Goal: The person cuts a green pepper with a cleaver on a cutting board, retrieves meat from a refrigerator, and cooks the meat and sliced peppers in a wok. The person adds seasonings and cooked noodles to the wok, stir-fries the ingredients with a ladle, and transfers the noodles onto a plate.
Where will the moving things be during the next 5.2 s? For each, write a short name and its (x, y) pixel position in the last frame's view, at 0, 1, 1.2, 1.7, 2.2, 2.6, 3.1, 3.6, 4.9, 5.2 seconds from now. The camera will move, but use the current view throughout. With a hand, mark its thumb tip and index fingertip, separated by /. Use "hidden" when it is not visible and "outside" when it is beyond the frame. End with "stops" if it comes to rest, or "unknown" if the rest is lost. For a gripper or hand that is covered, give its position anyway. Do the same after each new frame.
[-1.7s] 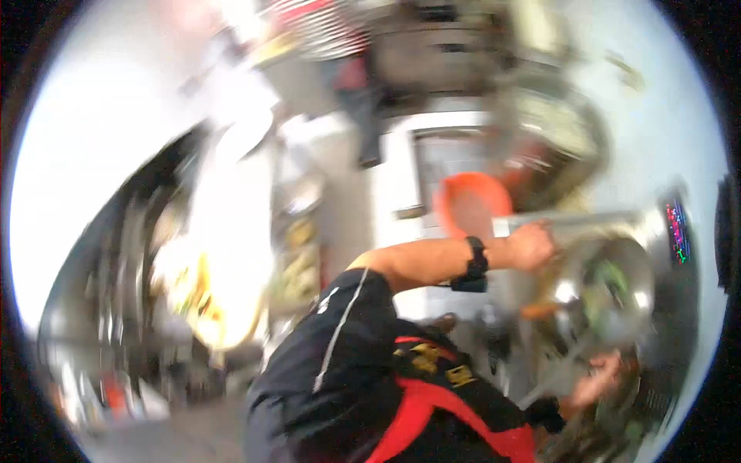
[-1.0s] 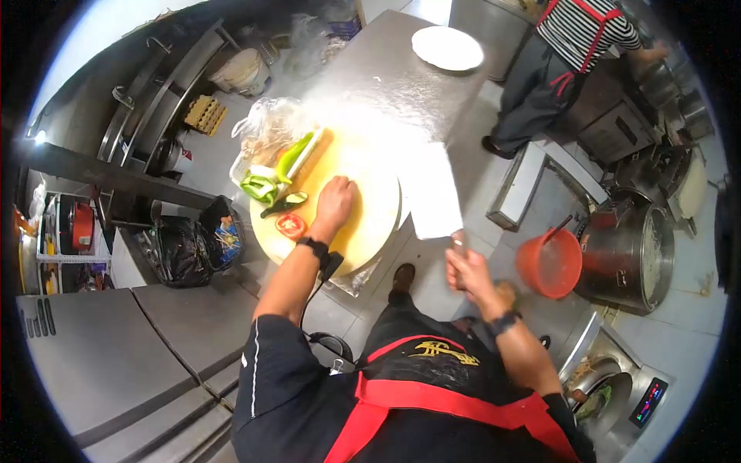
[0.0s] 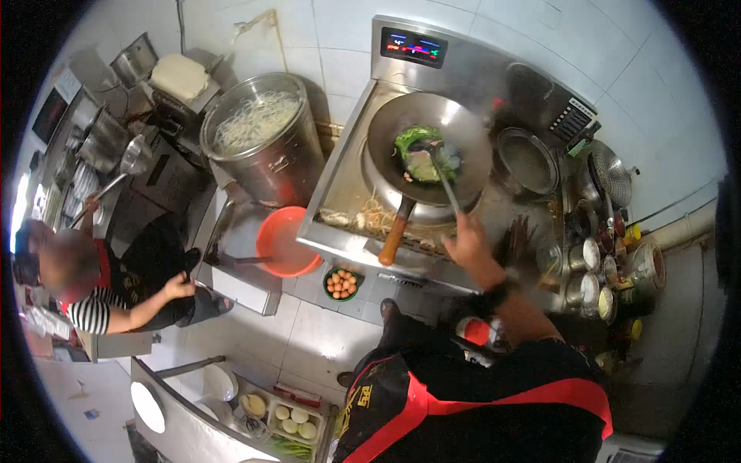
long-handled metal ladle: (447, 185) (445, 190) (451, 221) (480, 220) (474, 211) (471, 239) (459, 219) (459, 201) (459, 191) (473, 227)
left hand: (253, 459)/(251, 458) (407, 244)/(405, 255) (380, 256)/(391, 267) (388, 253)/(398, 265) (402, 251)/(411, 262) (377, 290)/(364, 290) (394, 276)/(392, 270) (386, 288)/(376, 290) (417, 237)/(417, 242) (409, 237)/(406, 240)
right hand: (448, 231)/(459, 209) (460, 249)/(463, 227) (472, 279)/(478, 260) (489, 263)/(495, 240) (478, 248)/(483, 228) (490, 292)/(493, 267) (481, 276)/(487, 253) (466, 245)/(473, 227) (472, 245)/(481, 224) (500, 286)/(503, 260)

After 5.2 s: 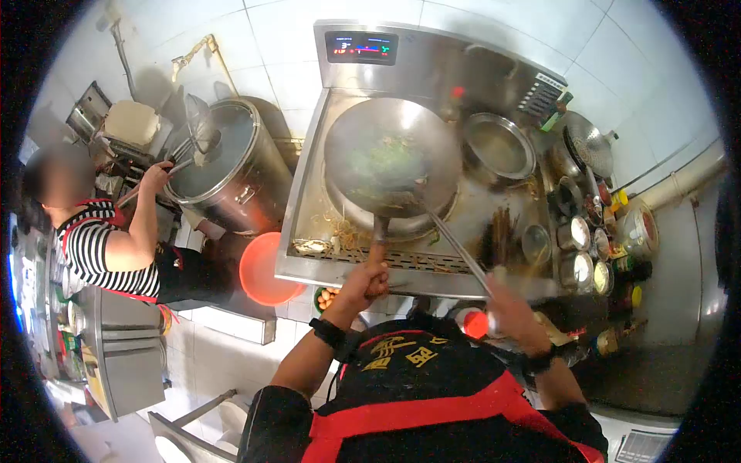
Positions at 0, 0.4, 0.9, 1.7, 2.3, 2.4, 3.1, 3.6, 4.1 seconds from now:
long-handled metal ladle: (452, 240) (434, 180) (411, 204) (433, 203) (448, 219) (450, 222) (455, 196) (438, 175) (527, 230)
left hand: (386, 263)/(383, 266) (388, 266)/(386, 267) (389, 264)/(388, 265) (366, 262)/(349, 224) unknown
right hand: (488, 297)/(488, 269) (439, 237)/(446, 218) (423, 238)/(426, 218) (443, 249)/(449, 226) unknown

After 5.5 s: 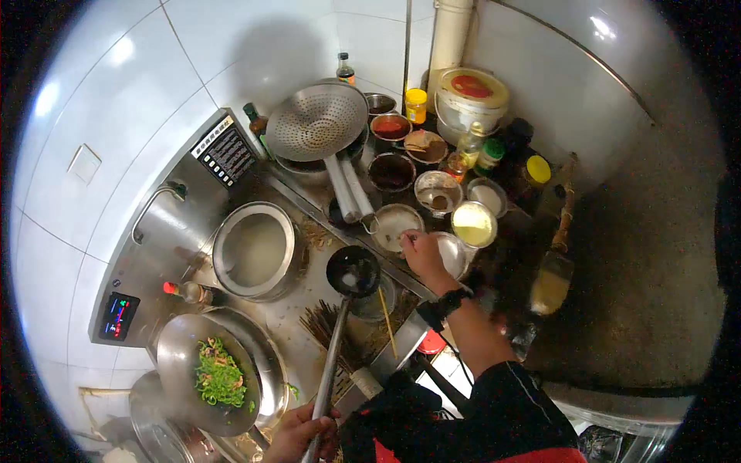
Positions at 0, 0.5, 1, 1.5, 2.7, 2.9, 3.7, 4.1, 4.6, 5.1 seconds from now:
long-handled metal ladle: (332, 353) (350, 330) (394, 310) (393, 309) (349, 291) (348, 286) (361, 287) (354, 289) (349, 293) (362, 289)
small metal seasoning spoon: (401, 237) (442, 235) (475, 232) (480, 227) (414, 151) (415, 152) (435, 152) (415, 151) (416, 151) (438, 157)
left hand: (329, 417)/(332, 414) (350, 388)/(355, 385) (378, 382)/(381, 377) (385, 362)/(389, 360) (336, 369)/(346, 367) (337, 363)/(349, 363) (354, 364)/(361, 366) (345, 367)/(353, 368) (341, 365)/(348, 367) (357, 347)/(365, 347)
right hand: (405, 231)/(406, 235) (458, 227)/(453, 230) (481, 227)/(478, 230) (506, 234)/(501, 233) (426, 144)/(428, 147) (432, 147)/(432, 152) (454, 147)/(452, 152) (432, 147)/(432, 153) (432, 147)/(432, 153) (461, 161)/(457, 161)

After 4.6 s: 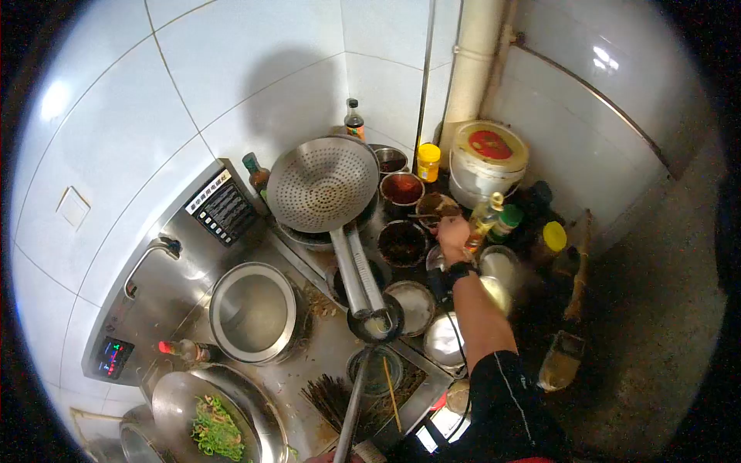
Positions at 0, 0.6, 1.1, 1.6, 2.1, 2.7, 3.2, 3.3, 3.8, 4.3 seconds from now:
long-handled metal ladle: (357, 394) (370, 391) outside outside outside outside outside outside outside outside
sliced green peppers and meat: (217, 428) (217, 428) (217, 428) (217, 428) (220, 446) (215, 437) (213, 441) (220, 441) (217, 449) (220, 448)
small metal seasoning spoon: (428, 216) (456, 241) hidden hidden hidden hidden hidden hidden hidden hidden
left hand: outside/(355, 462) (365, 448)/(371, 444) outside outside outside outside outside outside outside outside
right hand: (446, 214)/(445, 219) (482, 246)/(477, 245) (436, 364)/(437, 349) outside outside outside outside outside outside outside

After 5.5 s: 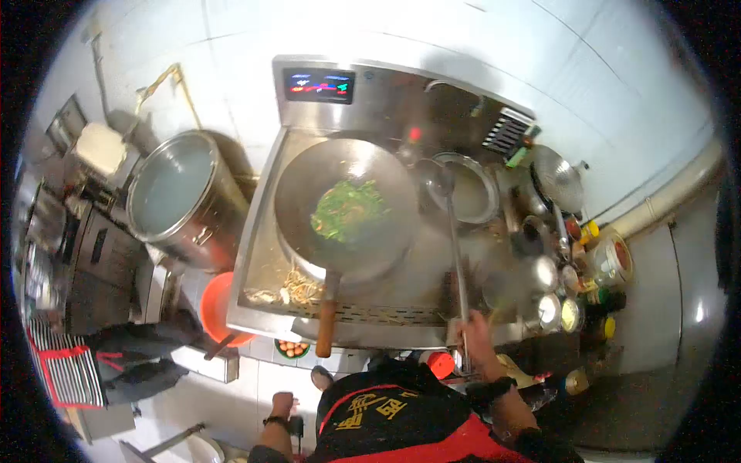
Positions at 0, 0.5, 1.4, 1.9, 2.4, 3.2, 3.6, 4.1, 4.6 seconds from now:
long-handled metal ladle: (456, 255) (477, 252) (389, 285) (367, 272) (363, 291) (397, 258) (388, 233) (439, 282) (222, 458)
sliced green peppers and meat: (348, 210) (348, 210) (334, 221) (341, 219) (336, 208) (347, 219) stops
left hand: (291, 390)/(293, 394) (289, 393)/(293, 392) (285, 408)/(287, 405) (279, 422)/(284, 422) (271, 409)/(273, 406) (270, 421)/(276, 418) (293, 414)/(294, 412) (272, 457)/(268, 454) outside
right hand: (460, 320)/(459, 314) (470, 276)/(472, 284) (420, 320)/(402, 323) (407, 331)/(408, 304) (389, 341)/(392, 311) (409, 322)/(417, 297) (397, 283)/(402, 259) (437, 305)/(440, 283) outside/(238, 458)

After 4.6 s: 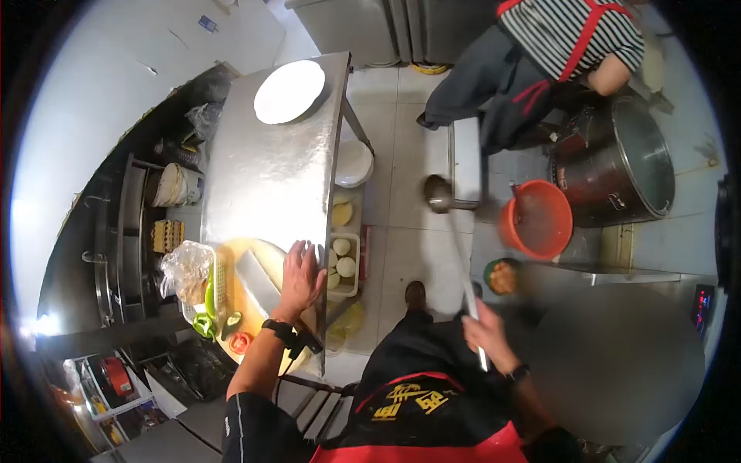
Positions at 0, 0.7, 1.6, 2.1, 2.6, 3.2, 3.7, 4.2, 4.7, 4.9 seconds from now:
long-handled metal ladle: (461, 269) (354, 230) (505, 242) (625, 405) (637, 401) (643, 401) (643, 388) (649, 403) (599, 428) (615, 413)
yellow wooden stirring stick: outside outside outside outside outside (641, 418) (597, 453) outside outside hidden
left hand: (323, 270)/(314, 245) (322, 263)/(315, 236) (326, 273)/(320, 249) (483, 306)/(491, 292) (617, 415)/(616, 413) (621, 418)/(618, 416) (622, 404)/(620, 401) (624, 423)/(623, 418) (594, 388)/(589, 379) (603, 401)/(593, 398)
right hand: (466, 319)/(469, 295) (364, 251)/(365, 245) (511, 312)/(513, 321) (585, 422)/(605, 423) (574, 459)/(571, 458) (621, 427)/(620, 426) (600, 442)/(597, 441) (580, 462)/outside outside/(579, 458) (581, 444)/(593, 439)

